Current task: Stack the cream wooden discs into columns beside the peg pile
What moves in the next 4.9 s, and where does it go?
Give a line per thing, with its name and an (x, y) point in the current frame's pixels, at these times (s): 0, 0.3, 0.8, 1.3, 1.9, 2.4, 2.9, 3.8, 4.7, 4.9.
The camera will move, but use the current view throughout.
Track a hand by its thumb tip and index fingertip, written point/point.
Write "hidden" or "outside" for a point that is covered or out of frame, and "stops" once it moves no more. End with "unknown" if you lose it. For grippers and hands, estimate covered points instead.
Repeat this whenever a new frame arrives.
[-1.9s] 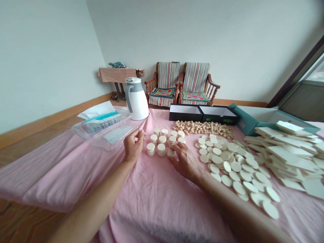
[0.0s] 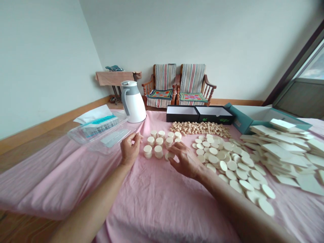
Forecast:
cream wooden disc: hidden hidden hidden (201, 142) (180, 146) (169, 155) (169, 155) (169, 155) hidden hidden
cream wooden disc: (195, 146) (195, 146) (195, 146) (195, 146) (195, 146) (195, 146) (195, 146) (190, 148) (169, 154) (169, 154)
right hand: (172, 156)/(168, 154) (172, 153)/(168, 149) (199, 146)/(201, 148) (201, 144)/(199, 145) (180, 149)/(180, 147) (169, 154)/(173, 152) (196, 145)/(198, 147) (191, 151)/(188, 148) (203, 151)/(197, 149) (203, 154)/(198, 150)

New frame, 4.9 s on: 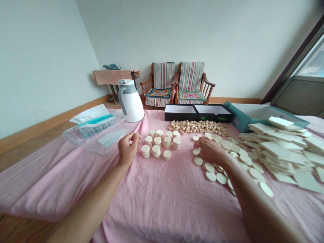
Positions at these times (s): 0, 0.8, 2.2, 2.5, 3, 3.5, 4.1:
cream wooden disc: (196, 151) (175, 150) (168, 152) hidden hidden hidden hidden
cream wooden disc: (198, 161) hidden (188, 159) (171, 151) (167, 152) stops
right hand: (202, 152)/(196, 149) (179, 153)/(173, 149) (190, 161)/(186, 158) (175, 155)/(171, 149) (181, 155)/(177, 156) (178, 159)/(173, 158) (197, 142)/(193, 144)

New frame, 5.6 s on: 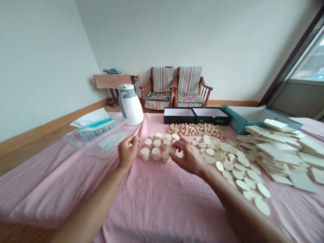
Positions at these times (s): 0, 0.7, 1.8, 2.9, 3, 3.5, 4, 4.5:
left hand: (138, 137)/(140, 141) (137, 137)/(140, 141) (193, 180)/(193, 186) (192, 180)/(193, 186) (192, 180)/(193, 185) (193, 181)/(193, 185) (192, 183)/(190, 186) (180, 170)/(173, 180)
right hand: (173, 154)/(173, 151) (188, 136)/(190, 146) (195, 157)/(194, 158) (194, 157)/(193, 159) (194, 157)/(192, 159) (197, 156)/(193, 158) (212, 160)/(204, 155) (192, 160)/(191, 155)

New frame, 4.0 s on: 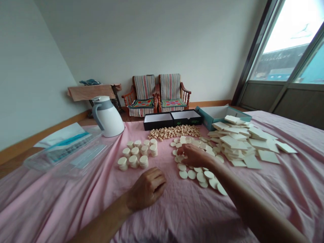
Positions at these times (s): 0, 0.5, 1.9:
cream wooden disc: hidden (163, 158) (150, 161)
left hand: (165, 184)/(165, 188) (152, 174)/(146, 184) (131, 157)/(136, 168)
right hand: (185, 159)/(179, 155) (168, 162)/(166, 158) (169, 154)/(168, 152)

